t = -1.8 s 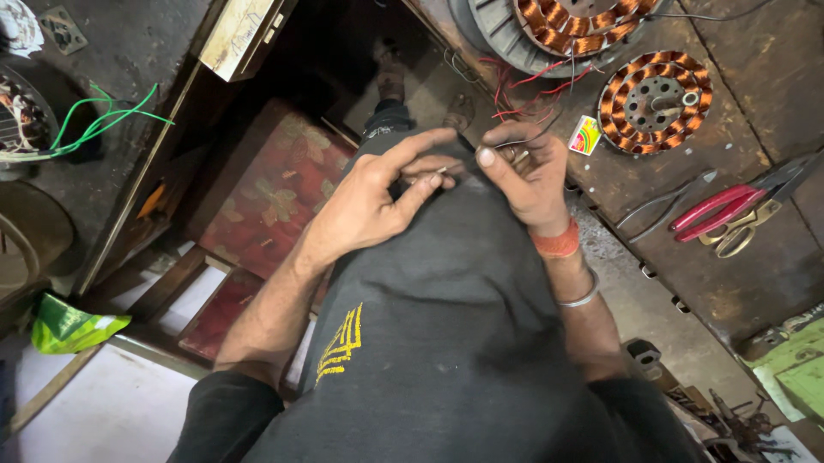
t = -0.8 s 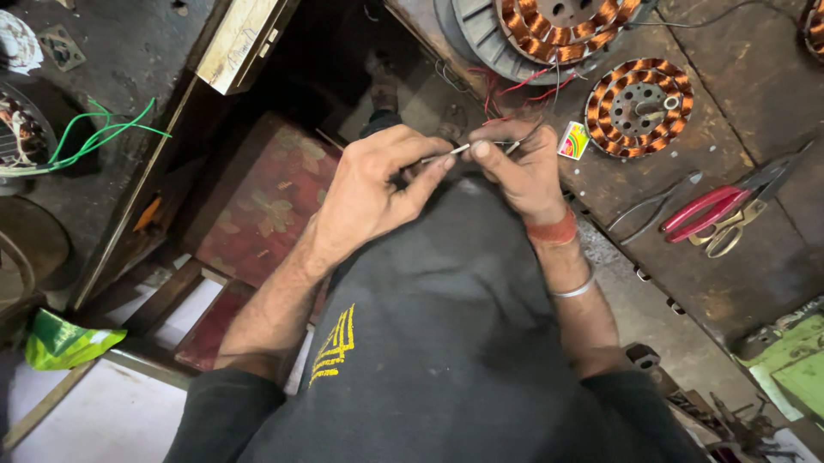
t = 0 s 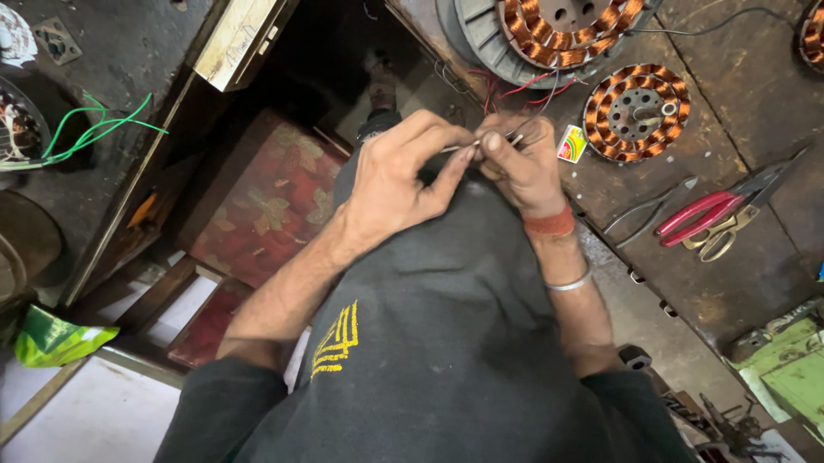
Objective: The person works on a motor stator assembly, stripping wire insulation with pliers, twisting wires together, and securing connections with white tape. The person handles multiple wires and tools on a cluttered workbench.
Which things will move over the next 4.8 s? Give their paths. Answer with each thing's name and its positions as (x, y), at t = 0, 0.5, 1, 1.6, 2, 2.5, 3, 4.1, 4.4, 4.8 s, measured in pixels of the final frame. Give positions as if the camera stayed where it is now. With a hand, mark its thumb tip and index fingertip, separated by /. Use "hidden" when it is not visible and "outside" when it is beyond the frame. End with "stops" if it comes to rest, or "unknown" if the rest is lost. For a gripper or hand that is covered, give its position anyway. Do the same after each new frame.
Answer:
short white insulation sleeve: (461, 147) (477, 141) (509, 161) (569, 53) (560, 51) (557, 34) (562, 36) hidden hidden hidden
short white insulation sleeve: (516, 140) (536, 138) (523, 222) hidden hidden hidden hidden (591, 47) (575, 47) hidden
black lead wire: (530, 121) (539, 115) (499, 184) (559, 166) (556, 159) (550, 154) (571, 143) (577, 129) (591, 118) (560, 133)
left hand: (469, 153)/(468, 139) (451, 168)/(445, 136) (475, 225)/(479, 200) (520, 260)/(546, 243) (520, 265)/(552, 251) (499, 259)/(541, 254) (501, 247)/(541, 225) (517, 229)/(555, 198) (517, 227)/(553, 191) (520, 225)/(553, 208)
right hand: (496, 133)/(485, 137) (513, 132)/(503, 138) (496, 187)/(516, 172) (570, 66)/(593, 53) (558, 60)/(576, 52) (555, 49)/(568, 36) (562, 45)/(571, 46) (572, 40)/(578, 47) (560, 41)/(566, 39) (559, 50)/(563, 27)

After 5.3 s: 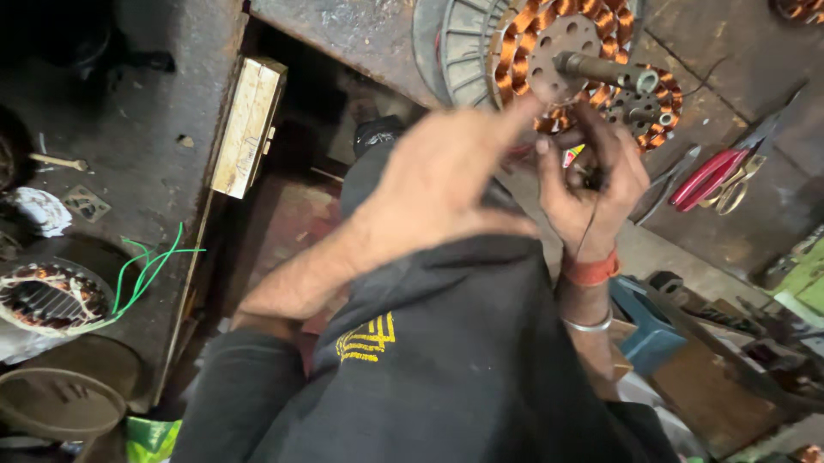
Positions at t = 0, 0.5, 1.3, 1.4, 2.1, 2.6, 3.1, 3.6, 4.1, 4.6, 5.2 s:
bunch of white insulation scraps: hidden (577, 376) (577, 376) (577, 376) (577, 376) (577, 376) (577, 376) (542, 341) (546, 355) (551, 343) (551, 343)
left hand: (522, 238)/(529, 101) (497, 232)/(498, 215) (653, 272)/(643, 275) (661, 281)/(647, 283) (619, 354)/(607, 346) (606, 358)/(598, 353) (604, 355)/(594, 346) (584, 342)/(580, 328) (584, 338)/(580, 327) (582, 338)/(577, 327) (608, 340)/(591, 329)
right hand: (547, 140)/(581, 112) (633, 218)/(632, 203) (578, 346)/(573, 344) (569, 354)/(561, 353) (534, 358)/(519, 364) (536, 339)/(538, 337) (524, 370)/(523, 372) (537, 328)/(521, 325) (575, 329)/(569, 329) (495, 325)/(494, 327) (546, 398)/(543, 396)

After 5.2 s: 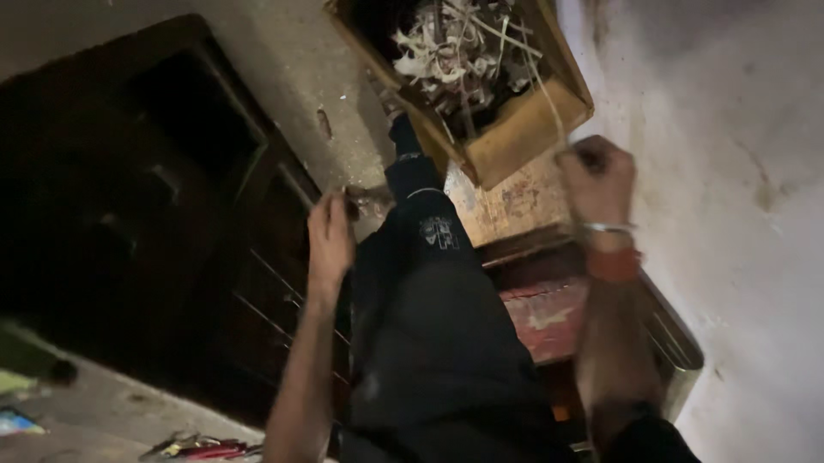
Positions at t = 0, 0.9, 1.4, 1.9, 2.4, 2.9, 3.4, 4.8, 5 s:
long white sleeve tube: (547, 100) outside outside outside outside outside outside outside outside
dark metal cutting pliers: (250, 455) (250, 455) (250, 455) (241, 455) (268, 461) (274, 455) (277, 437) outside outside
left hand: (336, 191)/(356, 193) outside outside outside outside outside outside outside outside
right hand: (558, 150)/(560, 148) outside outside outside outside outside outside outside outside

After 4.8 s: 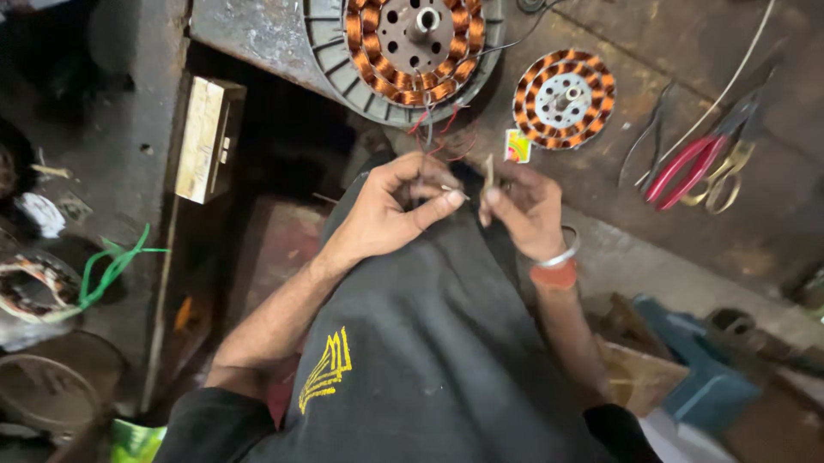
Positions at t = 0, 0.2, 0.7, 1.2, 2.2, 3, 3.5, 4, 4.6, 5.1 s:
short white insulation sleeve: (452, 192) (417, 169) (449, 198) (488, 216) (509, 223) (483, 197) (476, 201) (469, 194) (448, 185) (450, 182)
cut piece of white sleeve: (489, 172) (496, 185) (513, 218) (568, 263) (577, 270) (576, 240) (575, 233) (565, 219) (550, 210) (539, 202)
red lead wire: (451, 121) (447, 124) (484, 167) (486, 174) (482, 177) (470, 170) (459, 174) (466, 165) (463, 160) (472, 158)
left hand: (452, 200)/(452, 190) (423, 184)/(427, 176) (485, 212)/(491, 186) (529, 239)/(532, 238) (554, 241)/(548, 232) (525, 212)/(532, 207) (527, 209)/(532, 209) (519, 194)/(525, 195) (500, 180)/(499, 189) (503, 182)/(503, 178)
right hand: (488, 189)/(485, 173) (456, 156)/(460, 144) (505, 228)/(506, 219) (557, 264)/(559, 257) (564, 271)/(580, 267) (565, 241)/(568, 230) (560, 232)/(562, 224) (551, 214)/(553, 209) (534, 205)/(541, 199) (519, 196)/(534, 190)

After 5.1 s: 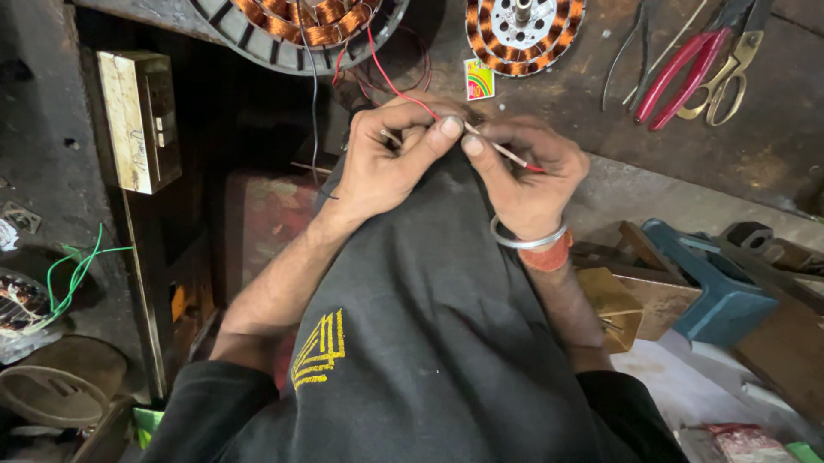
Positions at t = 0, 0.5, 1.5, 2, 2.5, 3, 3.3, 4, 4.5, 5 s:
short white insulation sleeve: (390, 136) (392, 145) (366, 82) (370, 86) (376, 95) (356, 84) (355, 85) (360, 92) (356, 77) (329, 116)
cut piece of white sleeve: (496, 147) (491, 153) (401, 39) (404, 39) (416, 53) (391, 36) (391, 38) (407, 44) (399, 19) (386, 23)
red lead wire: (418, 103) (410, 105) (467, 134) (471, 110) (478, 114) (468, 107) (468, 106) (472, 106) (467, 94) (469, 102)
left hand: (450, 128)/(452, 123) (449, 134)/(444, 142) (397, 41)/(444, 40) (401, 39)/(444, 37) (418, 53)/(451, 57) (394, 28)/(432, 54) (389, 27)/(429, 52) (381, 29)/(427, 35) (365, 12)/(418, 1) (344, 120)/(326, 110)
right hand: (472, 143)/(487, 133) (517, 181)/(521, 169) (518, 201)/(533, 193) (546, 176)/(556, 173) (551, 174)/(565, 170) (545, 172)/(560, 170) (548, 173)/(564, 170) (556, 178)/(579, 172) (558, 172)/(580, 164) (471, 153)/(476, 127)

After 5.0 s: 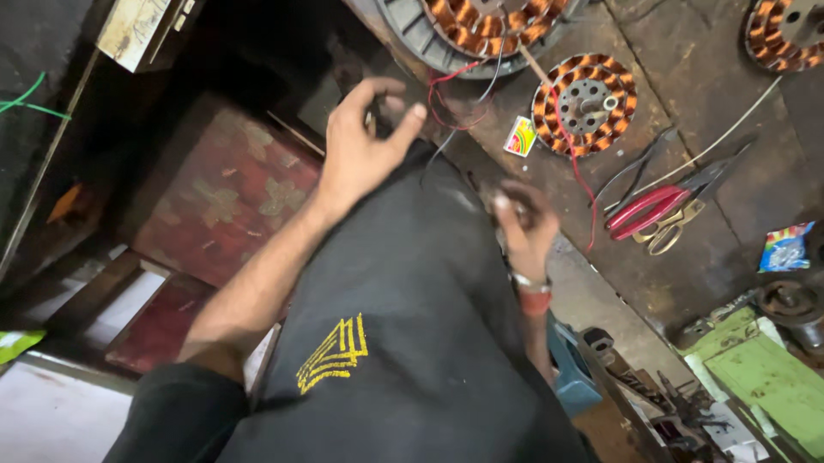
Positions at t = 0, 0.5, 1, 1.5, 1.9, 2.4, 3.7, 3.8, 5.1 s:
short white insulation sleeve: (408, 102) (361, 114) (355, 152) (346, 198) (383, 201) (406, 202) (379, 222) (381, 223) (398, 196)
red lead wire: (438, 82) (444, 87) (474, 144) (472, 147) (491, 163) (475, 164) (454, 141) (454, 136) (467, 124)
left hand: (420, 113)/(403, 94) (365, 120)/(382, 103) (392, 189)/(399, 182) (399, 210)/(396, 197) (409, 233)/(398, 206) (407, 231)/(399, 218) (412, 214)/(412, 194) (415, 213)/(414, 192) (423, 188)/(426, 173)
right hand: (501, 195)/(512, 175) (411, 92)/(426, 82) (437, 163)/(439, 154) (432, 180)/(429, 166) (435, 194)/(434, 185) (424, 194)/(426, 186) (427, 198)/(419, 194) (429, 197)/(418, 192) (469, 147)/(463, 146)

